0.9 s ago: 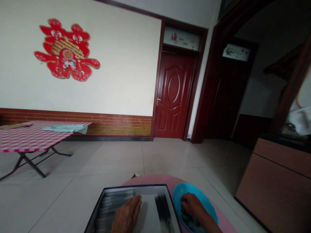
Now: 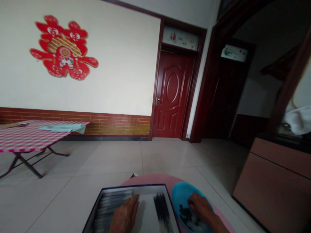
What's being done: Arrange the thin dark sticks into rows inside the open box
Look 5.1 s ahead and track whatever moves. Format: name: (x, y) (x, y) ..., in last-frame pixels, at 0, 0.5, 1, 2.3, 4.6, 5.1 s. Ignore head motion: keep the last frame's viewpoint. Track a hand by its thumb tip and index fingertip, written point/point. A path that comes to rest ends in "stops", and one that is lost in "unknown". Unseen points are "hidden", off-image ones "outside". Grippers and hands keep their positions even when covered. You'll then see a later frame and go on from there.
small clear pen cap: hidden hidden (151, 186) (142, 201) hidden hidden
left hand: (135, 203)/(139, 197) (137, 203)/(141, 197) (136, 203)/(141, 196) (136, 206)/(138, 212) unknown
right hand: (193, 205)/(189, 204) (182, 194)/(181, 196) (151, 190)/(151, 182) (143, 197)/(141, 201) (142, 200)/(141, 197) (140, 229)/outside

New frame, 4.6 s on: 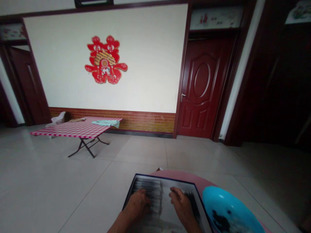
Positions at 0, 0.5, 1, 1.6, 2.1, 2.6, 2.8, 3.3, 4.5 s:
clear pen barrel: hidden hidden hidden hidden hidden hidden (164, 224) (163, 200) (162, 189)
bunch of thin dark pen refills: (192, 204) (192, 204) (192, 204) (192, 204) (192, 204) (192, 204) (192, 204) (192, 204) (186, 204)
right hand: (171, 192)/(169, 190) (170, 218)/(162, 219) (176, 227)/(167, 224) (166, 219)/(162, 223) (164, 224)/(160, 226) (175, 225)/(171, 224) (178, 223)/(174, 222) (175, 215)/(173, 217) (185, 196)/(184, 198)

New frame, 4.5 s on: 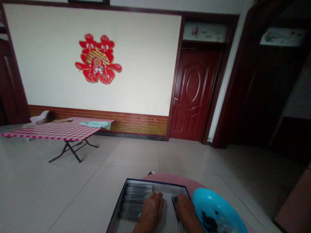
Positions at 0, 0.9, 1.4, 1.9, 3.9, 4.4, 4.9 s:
clear pen barrel: (154, 194) (154, 192) (154, 192) (158, 198) hidden hidden hidden
left hand: (160, 199)/(163, 196) (159, 199)/(162, 196) (159, 198)/(162, 195) (161, 200)/(165, 198) (161, 201)/(165, 195) (157, 195)/(160, 188) (152, 191)/(155, 184)
right hand: (176, 199)/(175, 201) (176, 202)/(174, 200) (175, 186)/(171, 186) (172, 188)/(167, 193) (228, 218)/(221, 216) (218, 207)/(211, 203) unknown

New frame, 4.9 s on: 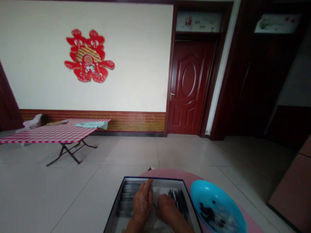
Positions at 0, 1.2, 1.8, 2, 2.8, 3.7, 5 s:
left hand: (149, 187)/(152, 180) (152, 190)/(154, 181) (153, 191)/(155, 182) (154, 191)/(156, 184) (155, 192)/(155, 183) (154, 191)/(159, 187) (154, 192)/(159, 190)

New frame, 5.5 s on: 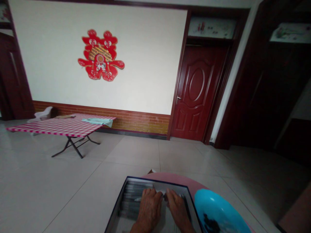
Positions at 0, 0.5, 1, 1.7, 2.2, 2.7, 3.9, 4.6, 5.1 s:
clear pen barrel: (153, 197) (153, 197) (153, 198) (153, 196) (152, 188) (156, 188) hidden hidden hidden
left hand: (159, 197)/(163, 198) (159, 198)/(162, 201) (159, 199)/(162, 202) (160, 199)/(163, 196) (154, 187)/(153, 185) (153, 190)/(155, 181) (161, 201)/(164, 197) (163, 202)/(166, 198) (163, 200)/(165, 194)
right hand: (167, 189)/(164, 199) (167, 191)/(163, 201) (165, 192)/(163, 205) (164, 194)/(164, 206) (159, 198)/(157, 210) (163, 199)/(157, 198) (231, 224)/(224, 221) (209, 200)/(206, 200) (174, 188)/(172, 184)

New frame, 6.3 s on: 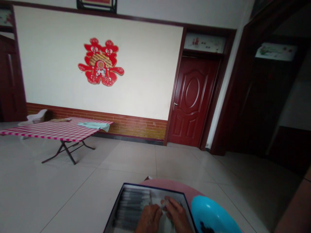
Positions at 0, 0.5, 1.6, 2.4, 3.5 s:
clear pen barrel: (160, 209) (158, 210) (161, 210) (161, 205) (131, 199)
left hand: (158, 210)/(160, 214) (157, 214)/(160, 216) (158, 213)/(161, 215) (156, 208)/(156, 210) (134, 206)/(135, 208)
right hand: (167, 201)/(164, 198) (167, 205)/(164, 202) (169, 203)/(163, 200) (171, 202)/(169, 199) outside

